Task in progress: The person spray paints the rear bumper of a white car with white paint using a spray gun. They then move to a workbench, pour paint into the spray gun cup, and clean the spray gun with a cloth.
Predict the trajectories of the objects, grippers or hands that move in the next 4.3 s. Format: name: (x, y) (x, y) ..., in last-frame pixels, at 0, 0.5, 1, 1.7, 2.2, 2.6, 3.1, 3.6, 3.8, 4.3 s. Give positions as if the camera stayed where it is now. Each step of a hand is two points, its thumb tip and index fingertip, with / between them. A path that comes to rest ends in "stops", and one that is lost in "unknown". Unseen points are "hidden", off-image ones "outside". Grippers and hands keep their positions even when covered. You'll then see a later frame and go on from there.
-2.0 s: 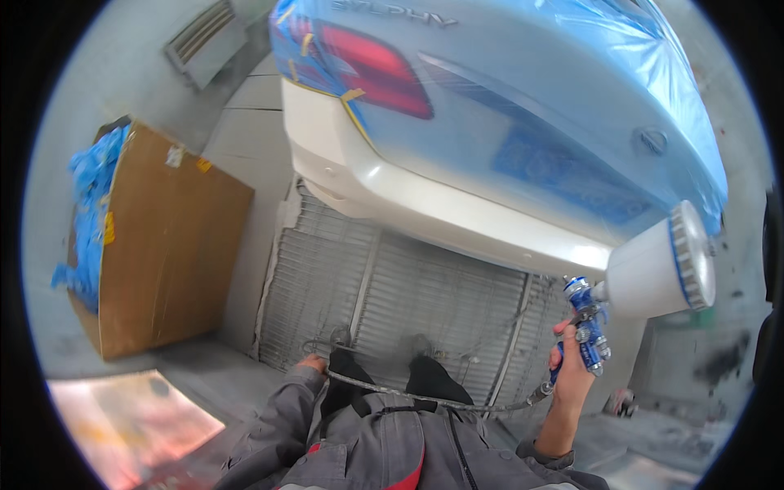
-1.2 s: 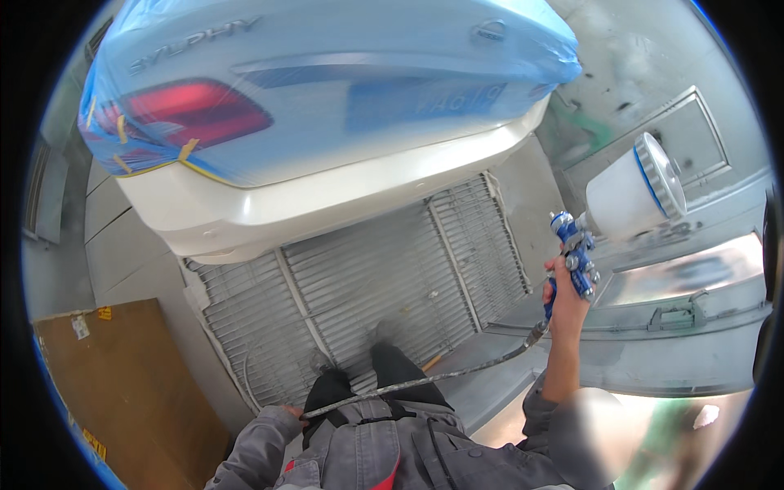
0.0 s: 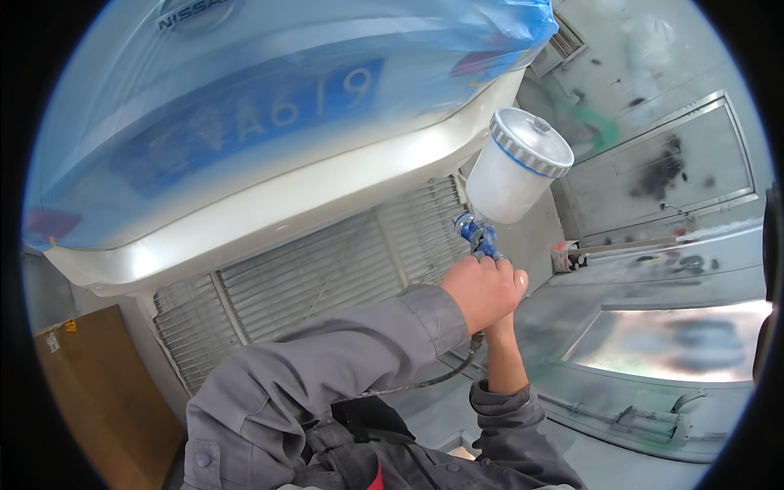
blue spray gun with white cup: (483, 229) (489, 227) (551, 184) (515, 144) (501, 144) (467, 163) (398, 203) (271, 290) (199, 316) (105, 335)
gray air hose: (423, 383) (454, 369) (442, 357) (419, 335) (402, 337) (389, 363) (350, 397) (322, 428) (312, 435) (289, 436)
left hand: (494, 294)/(497, 286) (518, 284)/(513, 278) (359, 398)/(352, 379) (324, 391)/(322, 386) (303, 386)/(305, 374) (280, 413)/(284, 403) (255, 441)/(258, 432) (243, 457)/(245, 447) stops
right hand: (473, 270)/(476, 267) (475, 263)/(481, 269) (539, 206)/(535, 199) (508, 163)/(518, 156) (491, 166)/(498, 171) (455, 189)/(463, 200) (387, 237)/(398, 251) (260, 328)/(274, 333) (204, 351)/(217, 351) (113, 370)/(125, 366)

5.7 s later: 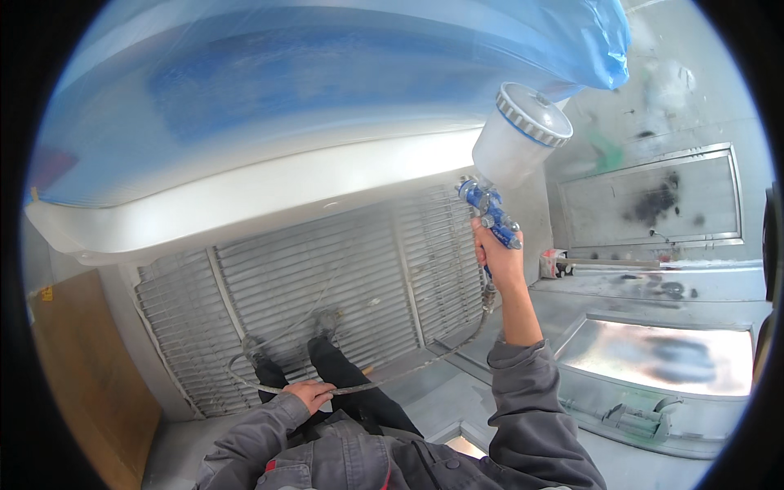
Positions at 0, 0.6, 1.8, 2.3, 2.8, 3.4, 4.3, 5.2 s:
blue spray gun with white cup: (483, 197) (567, 174) (396, 233) (184, 313) (324, 275) (539, 207) (426, 267) (193, 306)
gray air hose: (423, 365) (468, 330) (362, 396) (276, 395) (326, 376) (421, 313) (357, 338) (283, 345)
left hand: (330, 397)/(333, 387) (374, 373)/(374, 361) (281, 418)/(283, 407) (239, 420)/(238, 410) (273, 391)/(270, 379) (346, 332)/(342, 323) (294, 342)/(292, 334) (258, 358)/(253, 352)
right hand: (475, 223)/(477, 231) (555, 189)/(557, 198) (383, 264)/(392, 276) (177, 333)/(187, 320) (310, 292)/(320, 281) (523, 212)/(520, 224) (412, 272)/(411, 280) (197, 319)/(204, 311)

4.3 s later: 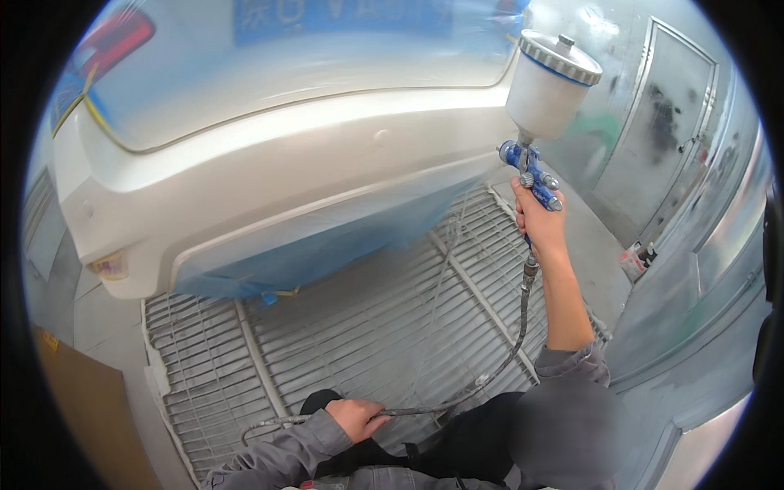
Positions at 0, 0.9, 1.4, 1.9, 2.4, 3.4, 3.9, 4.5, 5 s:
blue spray gun with white cup: (523, 156) (185, 239) (254, 227) (487, 174) (560, 144) (442, 224) (274, 297) (255, 312) (402, 234)
gray air hose: (484, 382) (366, 428) (385, 400) (470, 372) (502, 319) (425, 395) (342, 410) (311, 422) (387, 382)
left hand: (385, 421)/(379, 411) (325, 458)/(317, 453) (339, 446)/(331, 439) (400, 417)/(392, 410) (433, 372)/(422, 365) (354, 438)/(348, 429) (321, 463)/(315, 454) (317, 457)/(311, 449) (357, 436)/(350, 429)
right hand: (513, 177)/(519, 195) (187, 281)/(203, 278) (251, 264)/(268, 269) (474, 198)/(481, 212) (547, 155)/(551, 167) (429, 248)/(435, 252) (253, 306)/(266, 302) (234, 326)/(243, 319) (392, 258)/(398, 264)

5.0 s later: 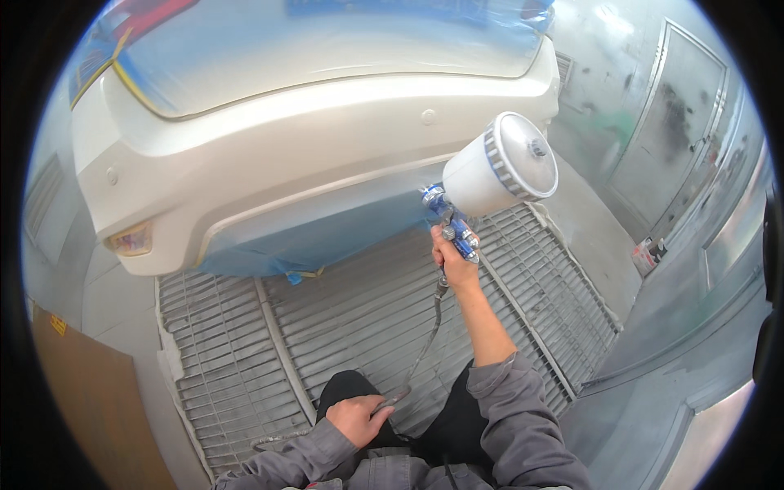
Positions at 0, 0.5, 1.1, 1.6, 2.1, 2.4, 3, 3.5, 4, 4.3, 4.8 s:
blue spray gun with white cup: (443, 206) (527, 179) (543, 187) (625, 154) (660, 58) (652, 76) (627, 92) (620, 54) (613, 57) (615, 60) (619, 81)
gray air hose: (423, 354) (467, 304) (473, 286) (510, 331) (643, 264) (636, 245) (589, 210) (592, 199) (605, 201) (607, 199) (608, 220)
left hand: (392, 410)/(384, 404) (438, 371)/(426, 364) (445, 347)/(430, 346) (442, 384)/(422, 389) (547, 295)/(527, 303) (595, 309)/(577, 315) (576, 288)/(568, 290) (590, 290)/(584, 291) (598, 278)/(593, 279) (593, 278)/(588, 279) (596, 293)/(589, 295)
right hand: (433, 229)/(438, 236) (515, 192)/(513, 198) (533, 192)/(529, 198) (621, 158)/(617, 157) (661, 64)/(660, 67) (654, 87)/(651, 88) (626, 101)/(622, 102) (620, 65)/(607, 62) (612, 63)/(609, 68) (611, 66)/(611, 70) (617, 89)/(615, 93)

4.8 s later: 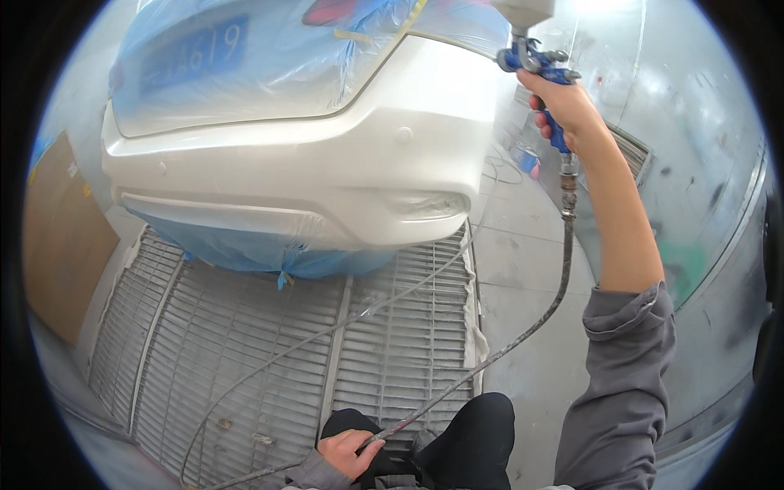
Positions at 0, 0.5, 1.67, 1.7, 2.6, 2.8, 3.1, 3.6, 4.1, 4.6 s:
blue spray gun with white cup: (524, 56) (460, 45) (431, 129) (419, 132) (572, 178) (524, 199) (375, 222) (443, 236) (529, 259) (374, 264)
gray air hose: (502, 352) (479, 361) (463, 378) (459, 377) (483, 392) (466, 400) (410, 393) (414, 402) (435, 410) (407, 400)
left hand: (378, 442)/(371, 437) (379, 456)/(369, 449) (394, 468)/(385, 463) (394, 468)/(385, 463) (395, 468)/(385, 463) (392, 471)/(383, 466) (380, 475)/(370, 471) (379, 480)/(371, 475) (380, 476)/(371, 471) (386, 478)/(376, 473)
right hand: (517, 73)/(528, 89) (462, 68)/(469, 86) (431, 163)/(446, 183) (418, 167)/(433, 187) (554, 193)/(557, 213) (510, 223)/(512, 233) (369, 252)/(379, 248) (428, 263)/(435, 273) (510, 271)/(510, 279) (370, 293)/(377, 290)

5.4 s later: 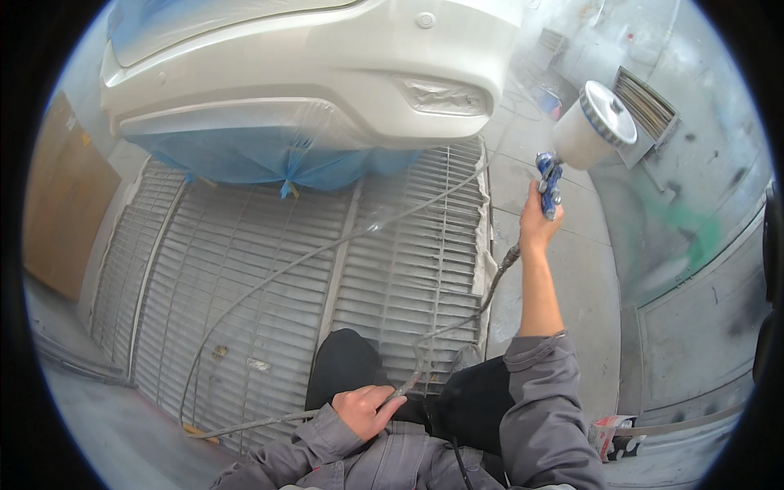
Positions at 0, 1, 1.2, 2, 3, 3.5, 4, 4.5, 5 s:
blue spray gun with white cup: (550, 170) (506, 199) (501, 202) (447, 219) (647, 113) (635, 17) (597, 30) (600, 25) (594, 2)
gray air hose: (447, 328) (404, 307) (400, 297) (420, 287) (458, 279) (579, 271) (591, 225) (584, 170) (590, 175)
left hand: (402, 401)/(394, 395) (407, 391)/(396, 386) (405, 386)/(394, 380) (425, 375)/(415, 369) (382, 394)/(362, 405) (555, 388)/(537, 405) (621, 318)/(615, 332) (582, 263)/(577, 268) (598, 257)/(593, 260)
right hand: (528, 185)/(528, 198) (486, 214)/(487, 220) (480, 215)/(481, 224) (433, 237)/(437, 235) (639, 115)/(632, 115) (648, 28)/(635, 27) (607, 41)/(594, 40) (601, 36)/(590, 31) (593, 13)/(579, 8)

